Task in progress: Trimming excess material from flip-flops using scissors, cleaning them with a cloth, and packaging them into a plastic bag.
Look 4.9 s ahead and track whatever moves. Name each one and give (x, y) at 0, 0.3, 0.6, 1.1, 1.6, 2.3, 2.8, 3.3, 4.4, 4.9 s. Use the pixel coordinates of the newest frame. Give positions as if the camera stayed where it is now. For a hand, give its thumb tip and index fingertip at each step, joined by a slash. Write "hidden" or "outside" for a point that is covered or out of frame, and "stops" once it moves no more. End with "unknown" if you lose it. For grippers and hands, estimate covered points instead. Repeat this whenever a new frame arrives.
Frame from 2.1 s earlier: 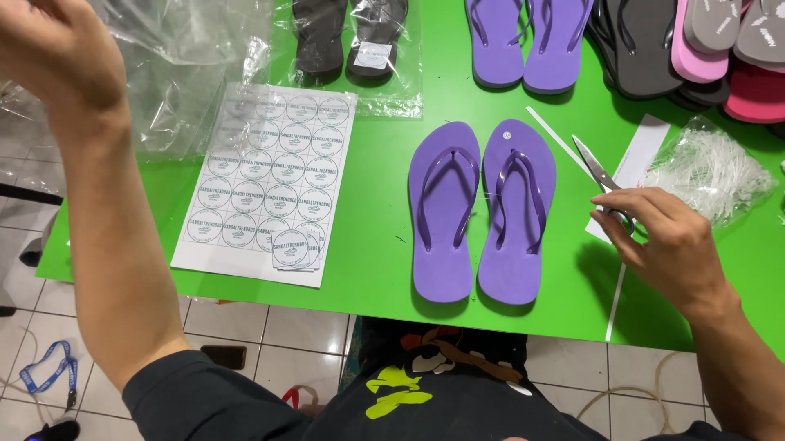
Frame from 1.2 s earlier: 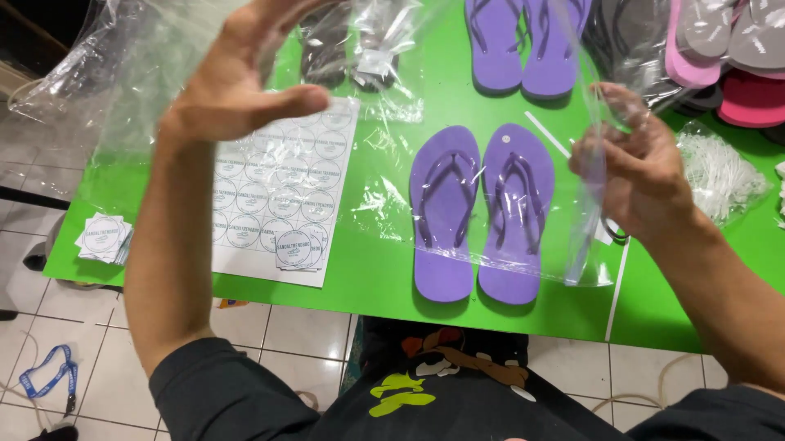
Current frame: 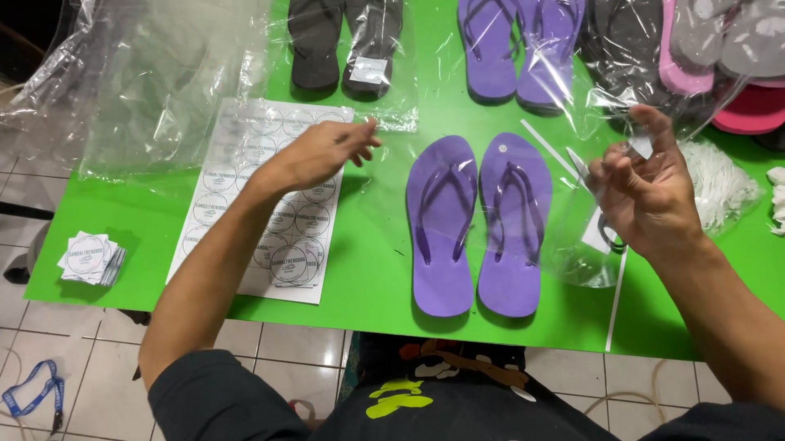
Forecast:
clear plastic bag: (546, 129) (549, 120) (558, 112) (513, 115) (501, 117) (508, 113) (498, 105) (494, 107) (506, 102) (507, 106)
purple flip-flop: (442, 225) (442, 225) (442, 225) (442, 225) (442, 225) (442, 225) (458, 254) (527, 343) (475, 145) (464, 148)
purple flip-flop with size sticker: (513, 225) (513, 225) (513, 225) (513, 225) (513, 225) (513, 225) (526, 236) (567, 296) (546, 128) (538, 133)
left hand: (370, 125)/(380, 149) (420, 140)/(387, 88) (394, 119)/(400, 98) outside (446, 176)/(460, 186) (441, 152)/(452, 106) (410, 153)/(449, 96) (431, 189)/(469, 129) (411, 193)/(487, 154) (475, 160)/(501, 130)
right hand: (622, 170)/(640, 114) (628, 165)/(652, 115) (650, 164)/(675, 113) (552, 220)/(543, 202) (523, 211)/(514, 194) (460, 244)/(468, 204) (482, 243)/(501, 240) (550, 313)/(557, 298) (501, 137)/(510, 138) (493, 136)/(496, 118)

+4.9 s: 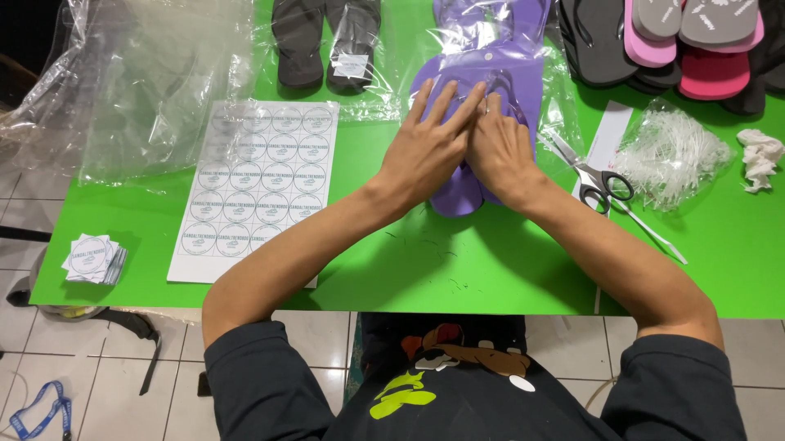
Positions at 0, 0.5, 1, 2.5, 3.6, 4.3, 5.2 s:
clear plastic bag: (481, 86) (492, 93) (490, 100) (457, 138) (454, 139) (452, 151) (453, 154)
purple flip-flop: (446, 132) (448, 84) (441, 98) (413, 129) (409, 121) stops
purple flip-flop with size sticker: (513, 110) (518, 70) (504, 85) (474, 111) (476, 116) stops
left hand: (455, 140)/(478, 109) (444, 143)/(490, 118) (507, 263)/(487, 202) (501, 302)/(503, 240) (498, 310)/(497, 259) (498, 330)/(503, 263) (282, 276)/(285, 259)
right hand: (472, 117)/(474, 101) (473, 73)/(480, 74) (471, 81)/(474, 80) (427, 199)/(426, 168) (468, 204)/(461, 168) (459, 202)/(453, 164) (482, 234)/(463, 201)

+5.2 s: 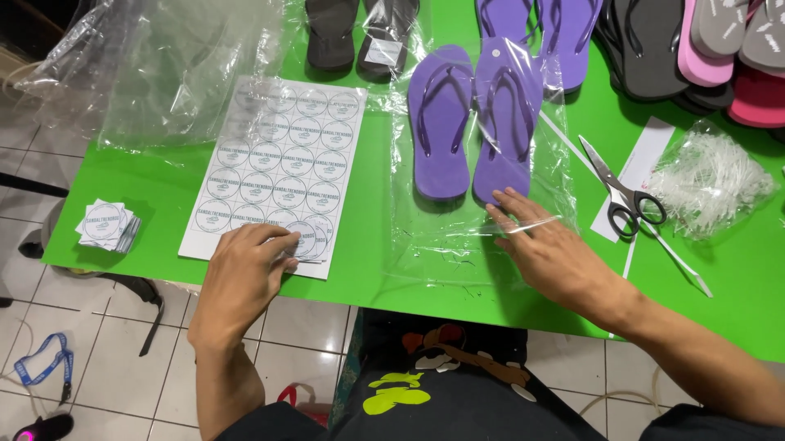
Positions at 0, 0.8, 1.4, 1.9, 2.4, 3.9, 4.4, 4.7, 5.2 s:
square paper logo label: (303, 241) (308, 239) (465, 272) (515, 195) (507, 181) (506, 198) stops
left hand: (295, 264)/(299, 246) (293, 255)/(300, 255) (459, 298)/(458, 299) (459, 258)/(465, 242) (445, 262)/(458, 245) (377, 265)/(389, 242) (381, 238)/(383, 221) (383, 237)/(379, 205) (383, 248)/(396, 231)
right hand: (503, 243)/(488, 206) (503, 253)/(485, 224) (494, 298)/(483, 293) (535, 222)/(520, 211) (499, 227)/(498, 194) (575, 285)/(559, 260) (573, 262)/(574, 240) (568, 257)/(580, 229) (567, 268)/(549, 240)

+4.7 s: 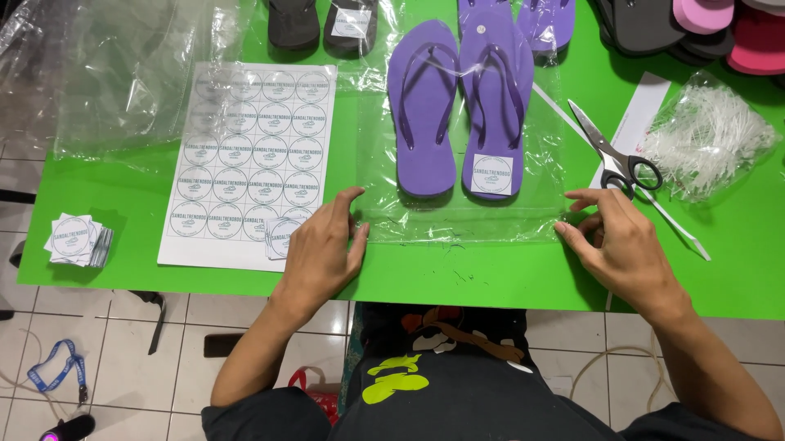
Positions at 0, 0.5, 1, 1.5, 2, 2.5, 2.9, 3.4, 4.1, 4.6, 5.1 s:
clear plastic bag: (461, 141) (460, 141) (458, 139) (453, 138) (456, 139) (447, 133) (442, 138) (441, 119) (462, 18) outside (453, 37)
purple flip-flop: (423, 108) (423, 108) (423, 108) (423, 108) (416, 110) (405, 104) (394, 101) (398, 95) outside outside (422, 17)
purple flip-flop with size sticker: (495, 104) (495, 104) (495, 104) (495, 104) (489, 111) (477, 104) (470, 100) (473, 95) outside outside (489, 21)
purple flip-flop with size sticker: outside outside outside outside outside outside outside outside hidden (597, 161) (605, 183)
purple flip-flop: (548, 22) (548, 22) (548, 22) (548, 22) (548, 22) (548, 22) outside outside outside (707, 123) (719, 166)
square paper logo label: (492, 175) (492, 175) (492, 175) (492, 175) (486, 177) (478, 178) (475, 177) (475, 172) (498, 65) (495, 40) (489, 46)
left hand: (366, 226)/(358, 193) (366, 237)/(378, 218) (420, 241)/(422, 222) (385, 224)/(388, 207) (370, 129)/(380, 96) (387, 129)/(368, 74) (462, 200)/(470, 139) (477, 192)/(489, 149) (499, 79)/(508, 43) (458, 63)/(454, 7) (493, 178)/(456, 117)
right hand: (560, 230)/(570, 200) (559, 242)/(539, 214) (523, 234)/(492, 217) (559, 194)/(547, 181) (538, 120)/(545, 88) (544, 77)/(561, 51) outside outside outside (634, 143)/(641, 103) (647, 166)/(658, 127)

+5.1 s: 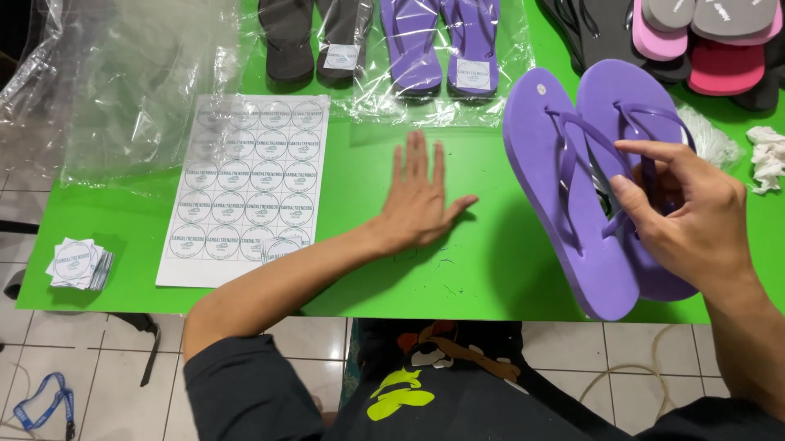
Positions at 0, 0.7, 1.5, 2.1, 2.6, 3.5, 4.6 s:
purple flip-flop with size sticker: (567, 194) (445, 169) (325, 131) (304, 125) (345, 129) (300, 124) (350, 133)
purple flip-flop: (640, 172) (529, 145) (395, 147) (379, 150) (413, 138) (369, 134) (404, 155)
left hand: (479, 198)/(443, 143) (449, 197)/(445, 152) (318, 114)/(349, 114) (268, 100)/(292, 88) (320, 82)/(336, 83) (291, 105)/(305, 116) (347, 121)/(355, 136)
right hand: (618, 181)/(624, 146) (489, 170)/(499, 138) (453, 220)/(448, 175) (436, 298)/(433, 241) (347, 313)/(341, 252) (484, 191)/(512, 152) (457, 248)/(449, 201)

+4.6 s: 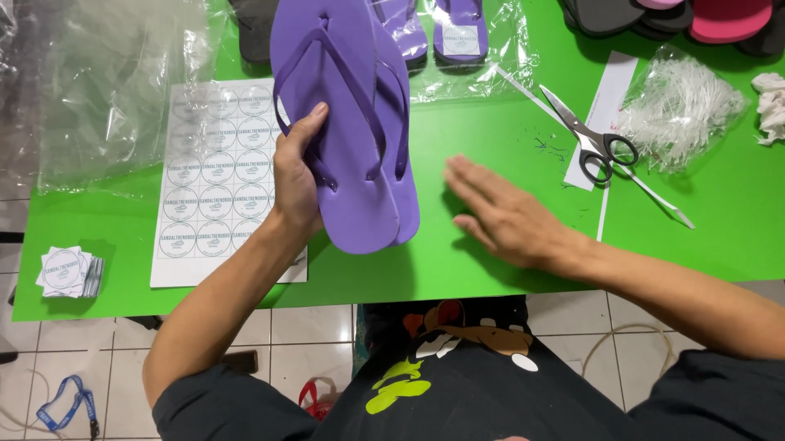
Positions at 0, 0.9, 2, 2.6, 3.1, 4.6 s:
purple flip-flop with size sticker: (331, 116) (410, 185) (397, 212) stops
purple flip-flop: (392, 135) (497, 187) (478, 201) stops
crumpled white cloth: (770, 107) (770, 107) (770, 107) (768, 95) (726, 106) (468, 101)
left hand: (328, 103)/(338, 118) (410, 180)/(410, 186) (575, 147)/(612, 167) (481, 148)/(499, 112) (461, 142)/(475, 113) (459, 169)/(464, 133)
right hand: (455, 228)/(443, 179) (523, 181)/(537, 126) (614, 165)/(598, 134) (754, 100)/(769, 76) (755, 96)/(735, 90) (469, 109)/(457, 90)

